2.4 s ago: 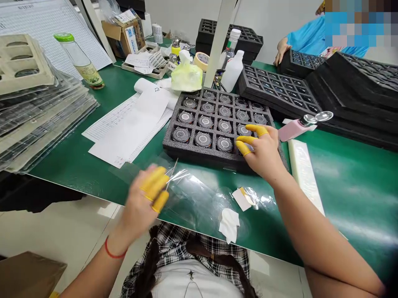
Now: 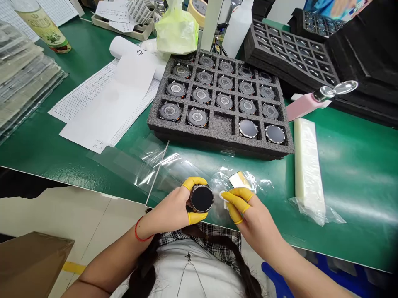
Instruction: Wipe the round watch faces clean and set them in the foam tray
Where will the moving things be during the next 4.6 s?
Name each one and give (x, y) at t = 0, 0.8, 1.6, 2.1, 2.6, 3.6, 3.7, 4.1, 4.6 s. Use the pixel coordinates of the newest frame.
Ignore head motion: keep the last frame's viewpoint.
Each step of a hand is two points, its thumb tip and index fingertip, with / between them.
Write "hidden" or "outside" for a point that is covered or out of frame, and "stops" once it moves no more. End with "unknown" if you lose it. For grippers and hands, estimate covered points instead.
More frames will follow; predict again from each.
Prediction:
round black watch case: (201, 198) (197, 200) (201, 201) (200, 199) (199, 193) (210, 205) (215, 208) (220, 211) (214, 211)
small white wiping cloth: (224, 199) (196, 192) (221, 186) (211, 198) (234, 195) (266, 211) stops
clear strip of round protective films: hidden hidden hidden hidden hidden hidden hidden (317, 205) (332, 226)
left hand: (207, 213)/(206, 186) (207, 215)/(209, 188) (205, 217)/(209, 191) (204, 216)/(208, 190) (206, 209)/(201, 179) (237, 226)/(213, 189) (241, 229)/(218, 191) (245, 235)/(223, 195) (236, 231)/(219, 196)
right hand: (228, 205)/(216, 199) (203, 202)/(189, 199) (230, 195)/(217, 194) (221, 206)/(208, 201) (237, 205)/(231, 186) (320, 222)/(313, 214) (327, 222)/(322, 212) (319, 212)/(307, 218) (340, 253)/(335, 249)

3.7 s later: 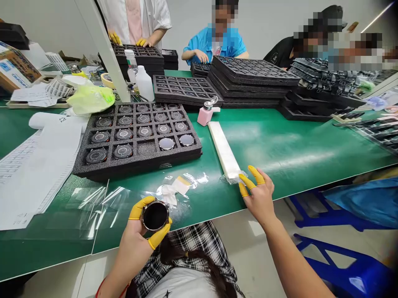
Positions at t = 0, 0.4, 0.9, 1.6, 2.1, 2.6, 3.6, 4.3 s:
round black watch case: (155, 216) (161, 217) (158, 219) (107, 241) (110, 200) (114, 203) (140, 213) (141, 213)
clear strip of round protective films: hidden (236, 175) (238, 184) (151, 242) (128, 222) (137, 218) (153, 222) hidden
left hand: (168, 220)/(152, 201) (174, 223)/(158, 201) (169, 224)/(157, 204) (132, 240)/(99, 226) (128, 202)/(102, 190) (127, 207)/(113, 191) (149, 220)/(142, 199) (148, 220)/(143, 199)
right hand: (241, 183)/(238, 178) (238, 179)/(236, 187) (249, 199)/(243, 198) (137, 184)/(140, 188) (133, 188)/(137, 170) (137, 200)/(131, 200) (136, 198)/(146, 204) (135, 202)/(144, 205)

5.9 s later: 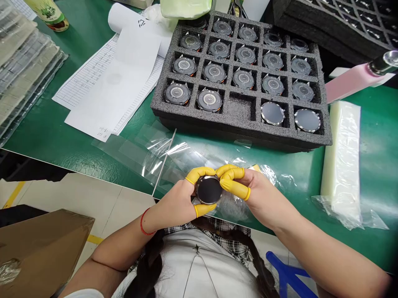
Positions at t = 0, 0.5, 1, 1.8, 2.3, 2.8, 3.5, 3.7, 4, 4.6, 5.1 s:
round black watch case: (209, 190) (209, 189) (209, 189) (210, 191) (221, 200) (253, 90) (240, 101) (238, 103) (240, 102) (185, 202) (194, 202)
clear strip of round protective films: hidden hidden hidden hidden (216, 221) (213, 204) (194, 193) (193, 194) (188, 192) (189, 221) (197, 225)
left hand: (216, 204)/(215, 175) (215, 204)/(214, 175) (214, 205)/(214, 174) (218, 206)/(214, 174) (229, 213)/(221, 178) (217, 208)/(216, 171) (189, 190)/(195, 171) (189, 191)/(198, 182) (183, 189)/(189, 167) (195, 188)/(199, 163) (212, 190)/(221, 172)
right hand: (218, 186)/(221, 188) (217, 187)/(221, 188) (216, 186)/(220, 188) (203, 202)/(206, 179) (220, 182)/(230, 203) (253, 94)/(250, 85) (248, 111)/(248, 103) (237, 108)/(244, 106) (237, 108)/(246, 96) (190, 211)/(187, 190) (199, 215)/(186, 209)

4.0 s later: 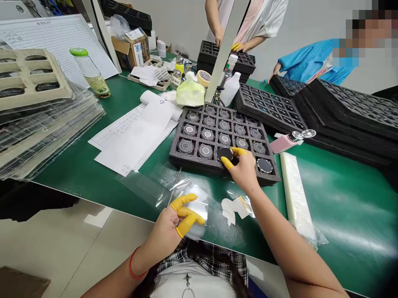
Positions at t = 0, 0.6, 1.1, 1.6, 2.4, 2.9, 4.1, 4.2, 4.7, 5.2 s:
round black watch case: (225, 154) (201, 216) (206, 215) (206, 215) (211, 217) (224, 155) stops
round black watch case: (205, 151) (205, 151) (205, 151) (205, 151) (205, 151) (205, 151) (200, 225) (202, 232) (205, 234) (199, 214)
clear strip of round protective films: (197, 215) (201, 236) (207, 237) (206, 237) (208, 235) (201, 228) hidden hidden (203, 265) hidden
left hand: (195, 212)/(195, 197) (204, 210)/(204, 193) (214, 211)/(218, 199) (213, 209)/(218, 199) (195, 200)/(208, 191) (189, 224)/(202, 211) (215, 245)/(210, 209) (216, 248)/(218, 222) (215, 262)/(214, 223) (207, 227)/(197, 200)
right hand: (224, 156)/(228, 149) (202, 227)/(197, 213) (208, 228)/(199, 225) (207, 227)/(206, 227) (208, 208)/(207, 208) (228, 152)/(221, 148) (213, 226)/(196, 221) (207, 235)/(190, 228) (228, 231)/(214, 233) (229, 205)/(227, 202)

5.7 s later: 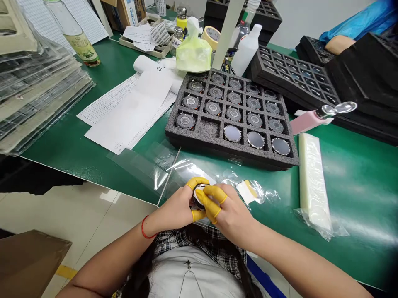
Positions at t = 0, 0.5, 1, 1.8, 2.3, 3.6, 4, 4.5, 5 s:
round black watch case: (201, 195) (201, 195) (203, 196) (203, 196) (203, 197) (188, 188) (188, 190) (197, 194) (202, 201)
small white wiping cloth: (200, 193) (203, 190) (208, 206) (201, 192) (214, 200) (235, 177) stops
clear strip of round protective films: hidden hidden hidden hidden hidden (207, 223) (208, 226) (196, 226) hidden
round translucent protective film: hidden hidden hidden hidden hidden hidden (206, 211) (222, 213) (204, 200)
left hand: (210, 213)/(209, 185) (210, 211)/(211, 185) (213, 215)/(211, 189) (212, 213)/(212, 188) (211, 213)/(209, 187) (202, 206)/(192, 178) (202, 205)/(192, 179) (206, 209)/(199, 182) (211, 213)/(208, 186)
right hand: (204, 204)/(195, 196) (208, 199)/(198, 191) (218, 215)/(203, 212) (212, 199)/(195, 196) (221, 206)/(214, 202) (210, 210)/(203, 192) (210, 206)/(206, 208) (233, 208)/(238, 215) (210, 193)/(214, 197)

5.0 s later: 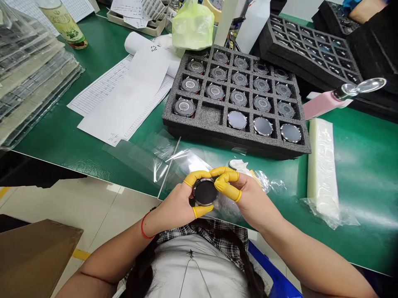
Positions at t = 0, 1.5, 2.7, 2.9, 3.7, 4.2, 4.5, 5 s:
round black watch case: (205, 192) (205, 191) (210, 196) (211, 200) (210, 196) (211, 194) (213, 193) (207, 193)
round translucent protective film: (206, 192) (207, 190) (210, 196) (211, 200) (210, 196) (211, 194) (213, 193) (207, 193)
left hand: (214, 204)/(210, 177) (213, 205)/(209, 177) (218, 210)/(215, 183) (219, 212)/(219, 183) (216, 209)/(211, 179) (216, 210)/(212, 181) (213, 209)/(216, 186) (215, 212)/(211, 178)
right hand: (213, 185)/(217, 189) (213, 183)/(217, 188) (201, 198)/(206, 192) (206, 191)/(209, 196) (212, 202)/(207, 204) (206, 202)/(203, 191) (206, 205)/(204, 192) (210, 209)/(201, 196)

